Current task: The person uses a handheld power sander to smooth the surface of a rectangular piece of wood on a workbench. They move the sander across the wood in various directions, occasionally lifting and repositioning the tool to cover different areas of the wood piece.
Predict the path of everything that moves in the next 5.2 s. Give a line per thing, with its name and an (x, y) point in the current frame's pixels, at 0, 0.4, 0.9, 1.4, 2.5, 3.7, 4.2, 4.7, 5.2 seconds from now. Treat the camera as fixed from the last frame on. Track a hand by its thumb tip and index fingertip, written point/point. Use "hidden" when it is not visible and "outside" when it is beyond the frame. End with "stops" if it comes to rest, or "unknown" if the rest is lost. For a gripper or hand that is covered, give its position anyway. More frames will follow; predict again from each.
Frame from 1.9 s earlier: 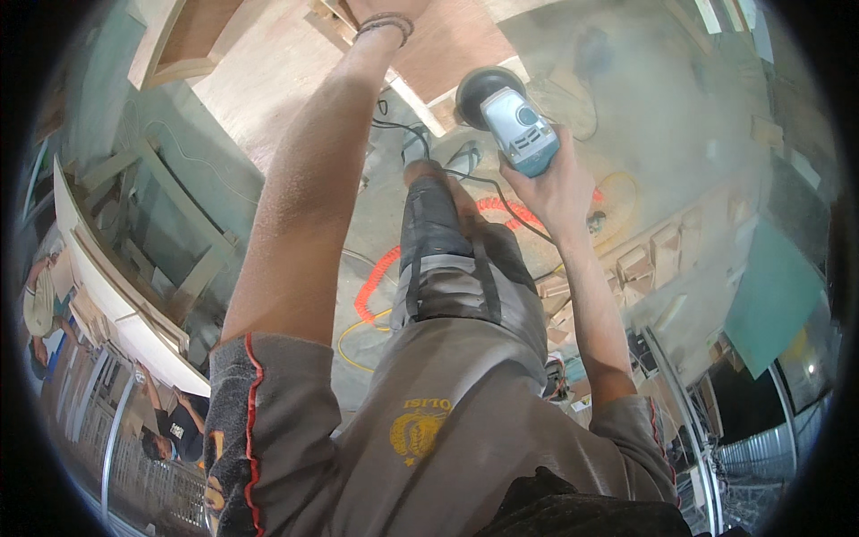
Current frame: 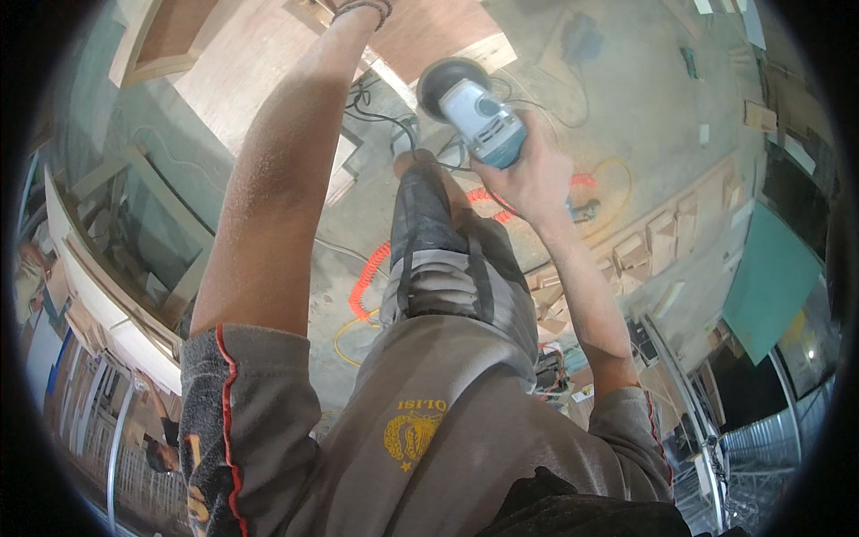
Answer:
teal and silver power sander: (481, 119) (482, 124) (487, 116) (502, 101) (504, 98) (500, 99) (519, 87) (535, 94) (462, 134)
plywood panel with wooden edge strips: (424, 27) (425, 26) (427, 25) (428, 22) (415, 26) (407, 21) (404, 24) (396, 22) (392, 23)
right hand: (476, 158)/(513, 118) (481, 161)/(515, 118) (481, 155)/(518, 112) (485, 142)/(525, 108) (495, 135)/(537, 106) (492, 132)/(537, 103) (504, 124)/(548, 98) (513, 127)/(558, 106) (464, 170)/(503, 132)

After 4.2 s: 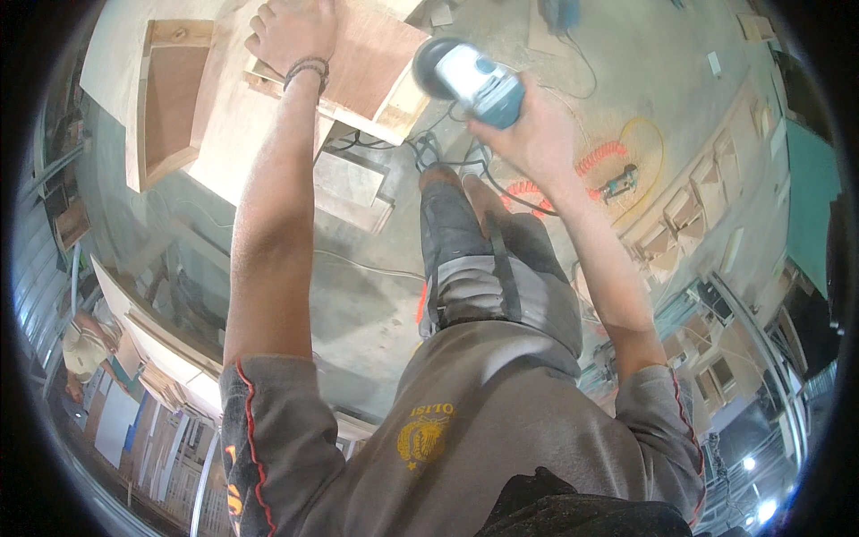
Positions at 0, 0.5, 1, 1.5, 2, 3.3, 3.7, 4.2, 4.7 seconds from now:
teal and silver power sander: (475, 83) (494, 84) (438, 147) (500, 81) (495, 83) (447, 118) (481, 74) (508, 58) (468, 96)
left hand: outside/(297, 0) outside/(266, 3) outside/(265, 0) outside outside/(267, 2) outside stops
right hand: (473, 124)/(509, 83) (483, 124)/(524, 87) (451, 180)/(478, 132) (489, 118)/(527, 84) (484, 125)/(525, 84) (457, 156)/(486, 106) (475, 116)/(512, 72) (487, 95)/(529, 64) (463, 136)/(493, 92)

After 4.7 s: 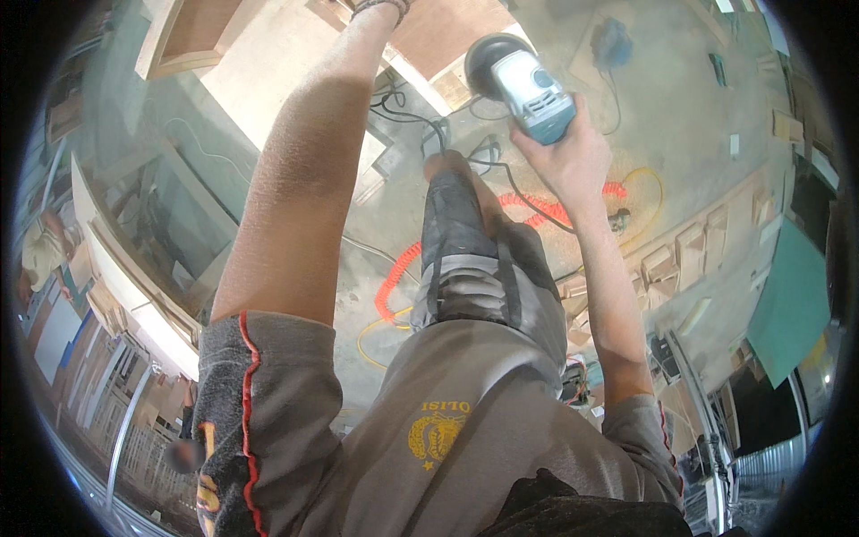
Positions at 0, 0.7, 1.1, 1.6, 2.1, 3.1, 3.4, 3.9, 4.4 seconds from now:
teal and silver power sander: (530, 95) (506, 132) (514, 126) (507, 131) (501, 130) (509, 127) (546, 108) (547, 158) (527, 158)
plywood panel with wooden edge strips: (440, 32) (429, 40) (421, 48) (420, 50) (419, 47) (418, 33) (411, 25) (376, 14) outside
right hand: (513, 131)/(554, 101) (506, 165)/(540, 126) (509, 164)/(545, 126) (504, 166)/(539, 125) (497, 163)/(535, 124) (503, 163)/(544, 127) (532, 145)/(578, 120) (529, 181)/(563, 166) (514, 190)/(549, 168)

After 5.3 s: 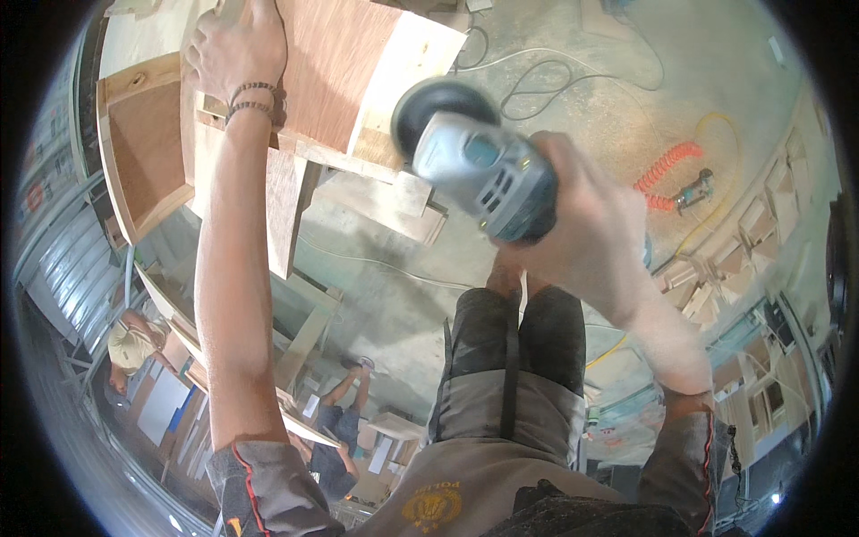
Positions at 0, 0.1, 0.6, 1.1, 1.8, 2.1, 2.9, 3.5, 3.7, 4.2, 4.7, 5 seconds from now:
teal and silver power sander: (483, 172) (478, 171) (552, 96) (555, 81) (542, 89) (566, 76) (509, 159) (511, 151) (493, 167) (480, 169) (562, 54) (488, 154)
plywood panel with wooden edge strips: (329, 78) (328, 78) (328, 78) (326, 78) (319, 78) (325, 74) (364, 88) (372, 91) (366, 92) (365, 82) (361, 80) (367, 73)
left hand: outside/(210, 17) outside/(203, 19) outside/(206, 17) outside/(207, 17) outside/(203, 20) outside/(201, 20) outside/(232, 2) outside/(220, 8) outside/(222, 9) outside/(234, 3) outside outside/(235, 6)
right hand: (512, 218)/(535, 147) (508, 223)/(532, 148) (542, 157)/(590, 93) (544, 145)/(599, 83) (538, 153)/(583, 89) (548, 128)/(600, 67) (510, 212)/(537, 140) (509, 201)/(535, 135) (501, 208)/(524, 143) (492, 217)/(517, 139) (535, 120)/(597, 57) (501, 204)/(523, 130)

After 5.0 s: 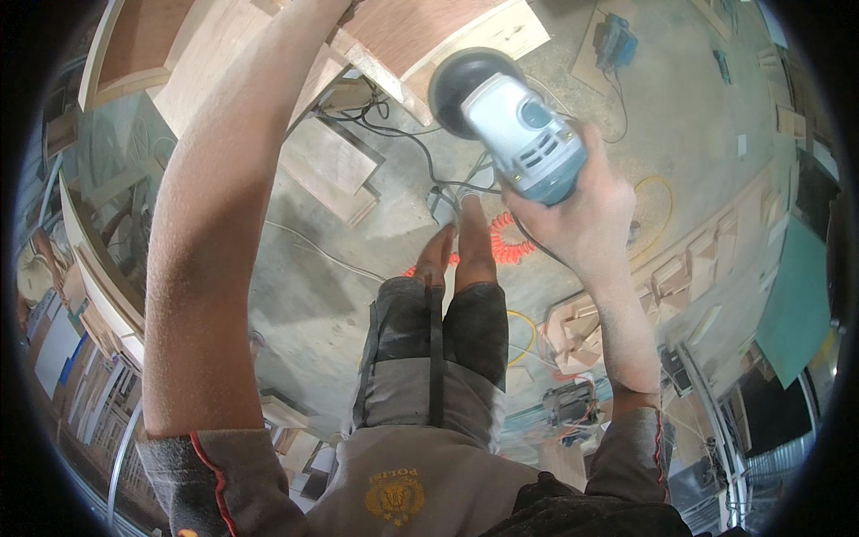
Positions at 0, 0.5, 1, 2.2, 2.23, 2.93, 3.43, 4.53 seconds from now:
teal and silver power sander: (521, 134) (526, 129) (502, 122) (639, 95) (654, 102) (715, 315) (760, 294) (802, 263)
plywood panel with wooden edge strips: (416, 27) (415, 28) (415, 20) (390, 13) (391, 12) outside outside outside
right hand: (514, 180)/(560, 127) (510, 178)/(565, 124) (502, 174)/(554, 117) (609, 130)/(655, 116) (624, 132)/(666, 120) (713, 318)/(706, 308) (761, 287)/(744, 279) (799, 252)/(786, 249)

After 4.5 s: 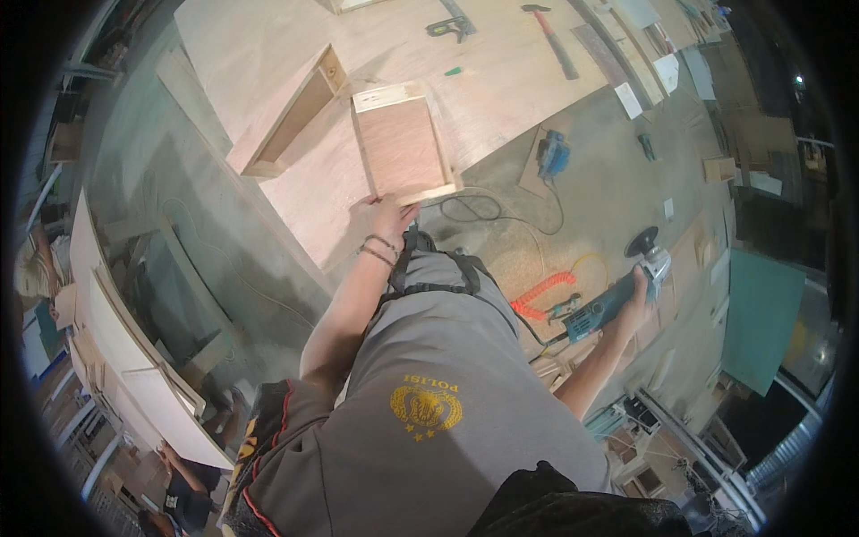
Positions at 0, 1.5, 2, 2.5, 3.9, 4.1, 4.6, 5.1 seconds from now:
teal and silver power sander: (647, 274) (517, 187) (527, 177) (524, 180) (486, 214) (527, 180) (483, 215) (499, 205)
plywood panel with wooden edge strips: (401, 145) hidden (453, 143) hidden (447, 144) stops
right hand: (638, 269)/(638, 271) (510, 210)/(540, 190) (517, 200)/(549, 185) (514, 202)/(546, 185) (485, 242)/(510, 211) (517, 202)/(546, 185) (484, 245)/(509, 213) (497, 230)/(523, 209)

